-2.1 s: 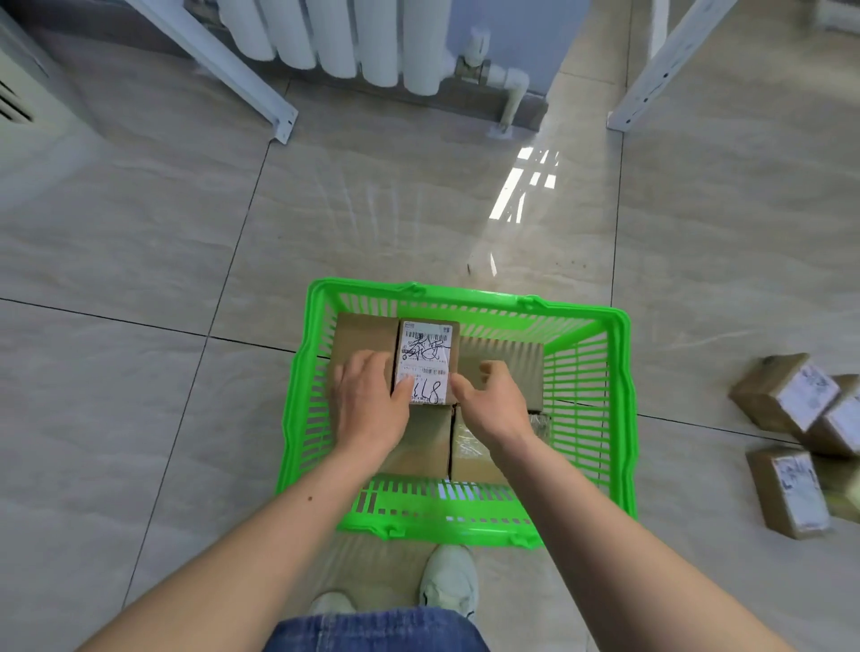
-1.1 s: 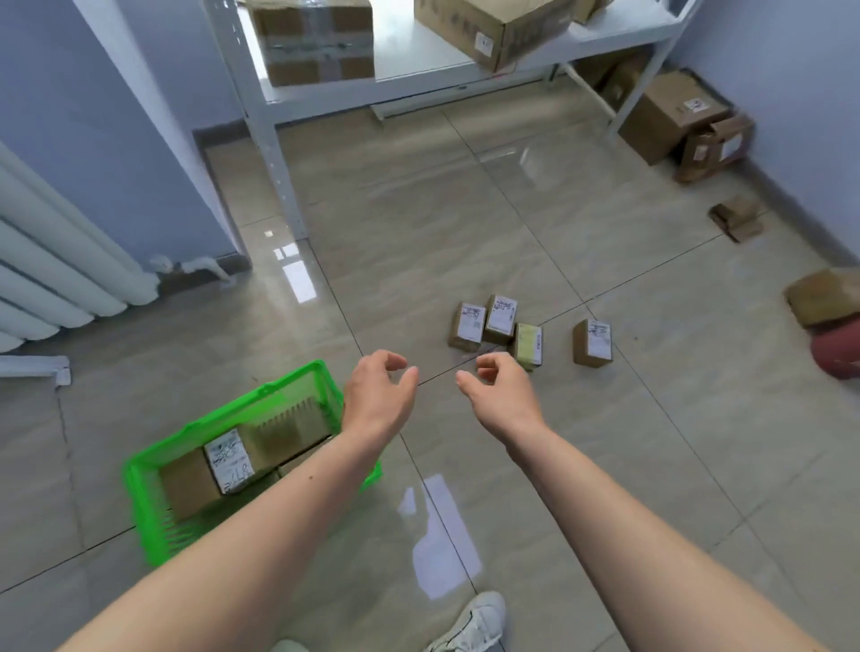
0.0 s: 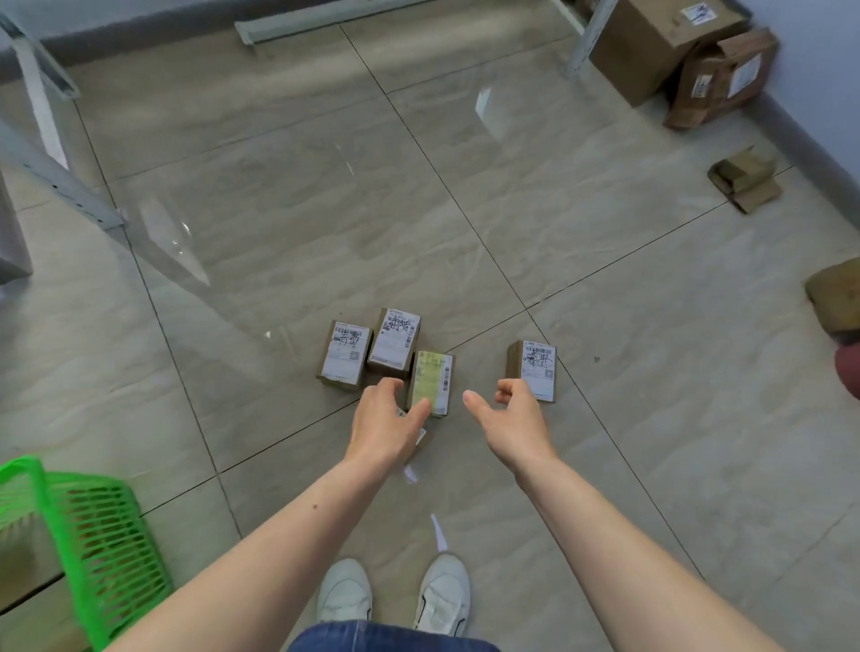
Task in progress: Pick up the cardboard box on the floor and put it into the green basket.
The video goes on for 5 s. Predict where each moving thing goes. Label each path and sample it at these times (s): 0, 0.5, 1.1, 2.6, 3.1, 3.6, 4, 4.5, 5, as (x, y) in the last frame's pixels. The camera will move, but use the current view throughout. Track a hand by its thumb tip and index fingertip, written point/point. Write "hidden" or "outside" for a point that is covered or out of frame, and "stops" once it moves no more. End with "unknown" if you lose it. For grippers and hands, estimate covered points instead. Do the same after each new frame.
cardboard box with yellow label: (431, 382) (431, 382) (444, 383) outside outside outside outside outside outside
left hand: (426, 397)/(400, 380) (425, 379)/(409, 388) (438, 385)/(429, 397) unknown
right hand: (466, 388)/(496, 379) (445, 379)/(468, 379) (451, 391)/(451, 389) outside unknown

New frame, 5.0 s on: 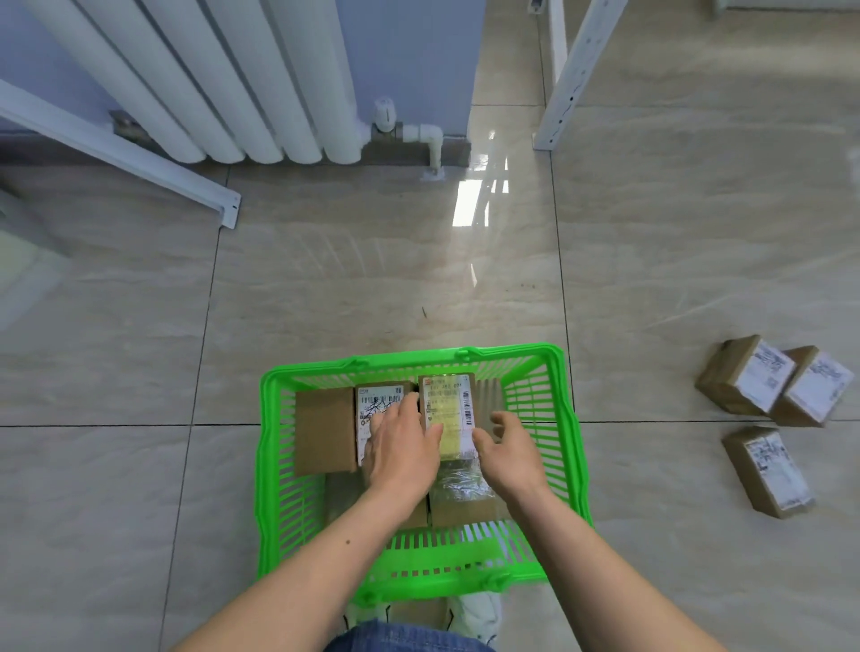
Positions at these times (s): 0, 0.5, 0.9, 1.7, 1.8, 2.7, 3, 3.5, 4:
left hand: (437, 415)/(417, 392) (679, 360)/(635, 357) outside outside outside outside outside outside outside
right hand: (473, 427)/(492, 413) (775, 415)/(748, 409) outside outside outside outside outside outside outside

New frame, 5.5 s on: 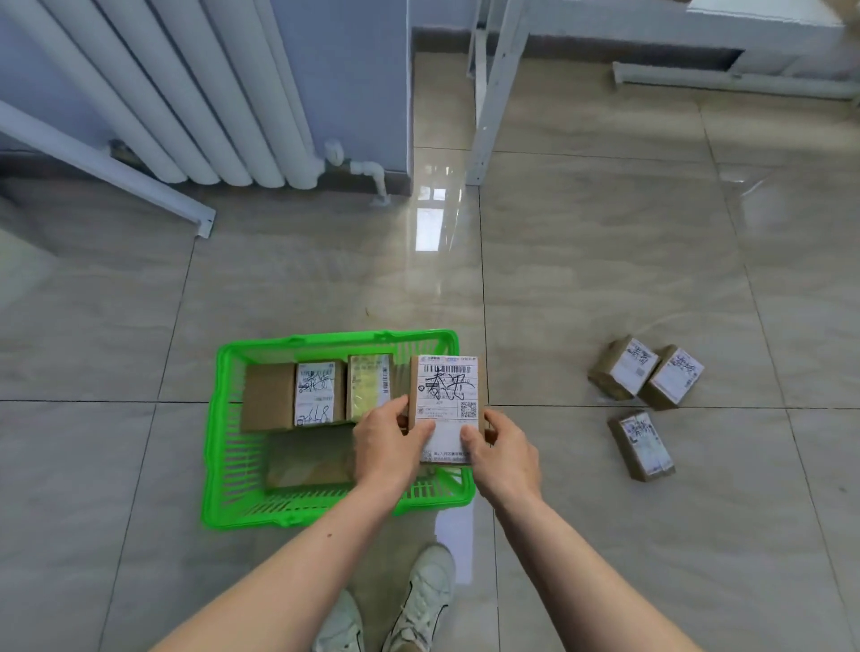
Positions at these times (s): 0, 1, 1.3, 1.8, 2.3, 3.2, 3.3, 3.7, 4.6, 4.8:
cardboard box with white QR label: (446, 407) (417, 381) stops
cardboard box with white QR label: (623, 367) (623, 367) (623, 367) (623, 367) (623, 367) (623, 367) (623, 367) (623, 367) (641, 356) (672, 341)
left hand: (432, 421)/(426, 409) (407, 391)/(392, 388) (398, 385)/(388, 386) (436, 380)/(430, 389) (640, 382)/(611, 397) (821, 298)/(791, 318) (794, 301)/(764, 315) (671, 348)/(640, 336) (644, 358)/(636, 355) (670, 341)/(664, 340)
right hand: (470, 425)/(472, 412) (430, 396)/(436, 388) (420, 401)/(442, 379) (475, 410)/(503, 391) (695, 429)/(700, 420) outside outside/(855, 329) (704, 364)/(704, 373) (651, 369)/(643, 382) (685, 356)/(675, 374)

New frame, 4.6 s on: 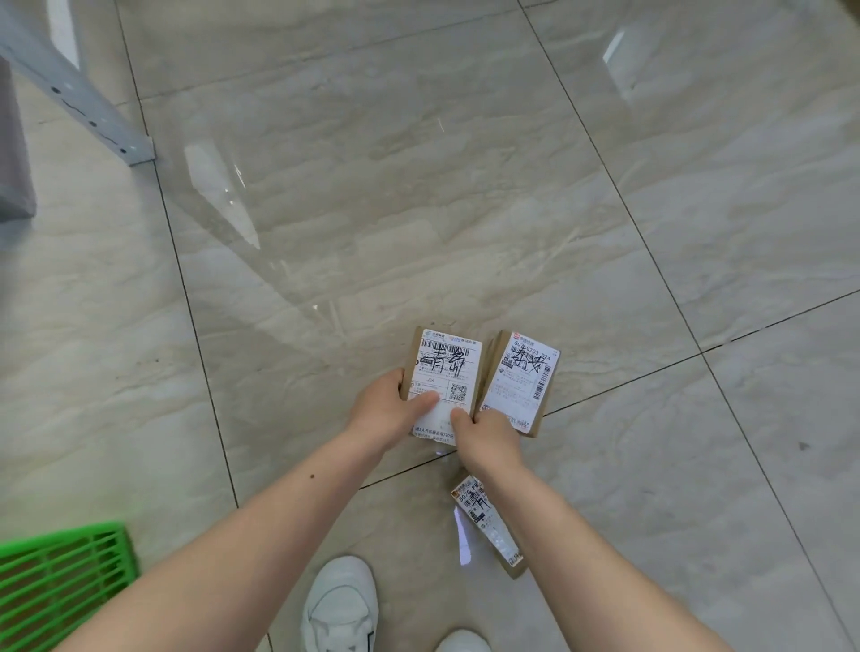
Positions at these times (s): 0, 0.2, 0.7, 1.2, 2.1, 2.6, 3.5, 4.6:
cardboard box with white QR label: (442, 383) (435, 379) hidden hidden hidden outside outside hidden
left hand: (435, 395)/(430, 386) (415, 393)/(416, 383) unknown
right hand: (457, 406)/(459, 426) (459, 409)/(456, 446) unknown

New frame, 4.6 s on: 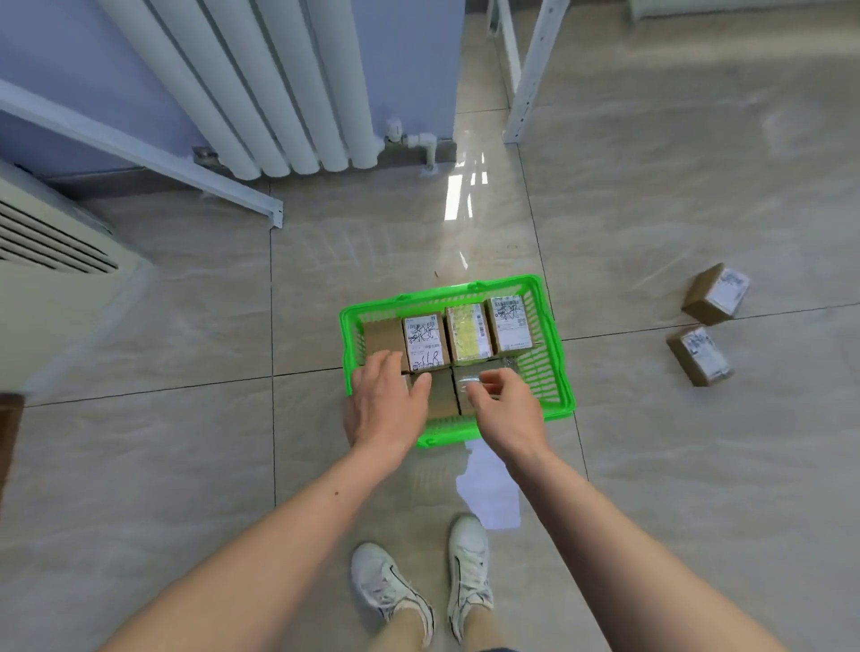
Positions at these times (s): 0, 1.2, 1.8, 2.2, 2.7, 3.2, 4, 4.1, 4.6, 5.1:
cardboard box with white barcode label: (716, 293) (716, 293) (716, 293) (716, 293) (717, 294) (795, 250) outside outside (675, 288) (487, 391)
left hand: (422, 370)/(399, 351) outside (792, 266)/(761, 262) (736, 285)/(712, 277) (726, 290)/(711, 288) (811, 243)/(791, 243) outside outside (697, 293)/(661, 287) (486, 403)/(448, 365)
right hand: (471, 380)/(479, 374) outside (827, 276)/(833, 284) (749, 290)/(755, 303) (738, 298)/(733, 301) (827, 251)/(817, 255) outside outside (723, 297)/(706, 300) (508, 401)/(504, 397)

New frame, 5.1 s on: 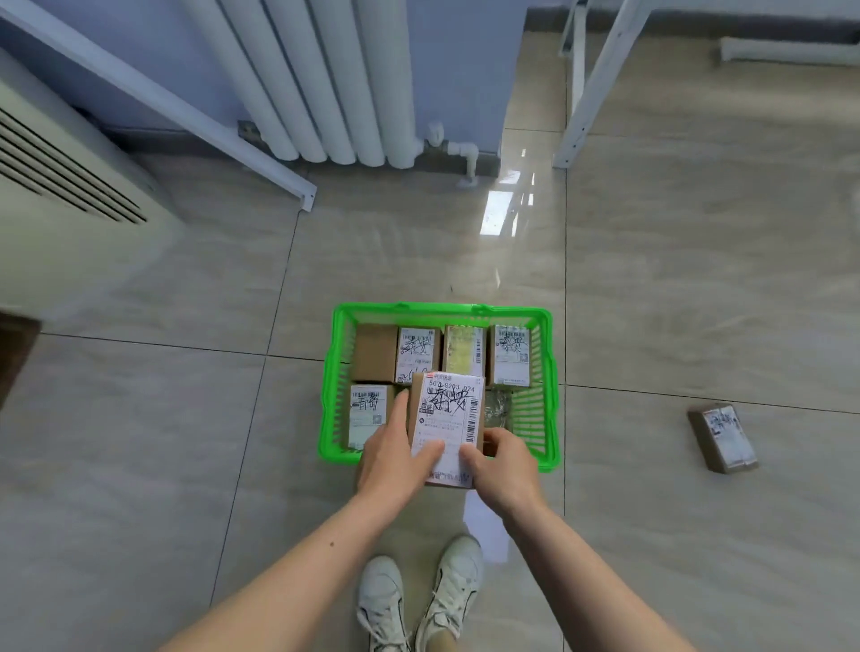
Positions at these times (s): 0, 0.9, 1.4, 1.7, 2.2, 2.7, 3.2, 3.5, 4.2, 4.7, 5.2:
cardboard box with white barcode label: (447, 428) (422, 409) (419, 417) (417, 413) (416, 410) (416, 410) (416, 410) (416, 410) hidden hidden hidden
flat cardboard box with taped label: (723, 438) (723, 438) (723, 438) (723, 438) (723, 438) (723, 438) (723, 438) (723, 438) (723, 438) (726, 437) (843, 387)
left hand: (439, 442)/(411, 390) (416, 415)/(403, 371) (416, 425)/(400, 388) (414, 423)/(396, 384) (422, 398)/(407, 399) (530, 443)/(513, 437) outside outside (767, 411)/(740, 389) (727, 427)/(712, 404) (855, 391)/(827, 348)
right hand: (463, 445)/(464, 439) (433, 426)/(430, 426) (425, 426)/(428, 423) (426, 419)/(428, 416) (456, 415)/(464, 427) (606, 500)/(607, 496) outside outside (803, 442)/(809, 442) (744, 443)/(742, 441) (856, 402)/outside

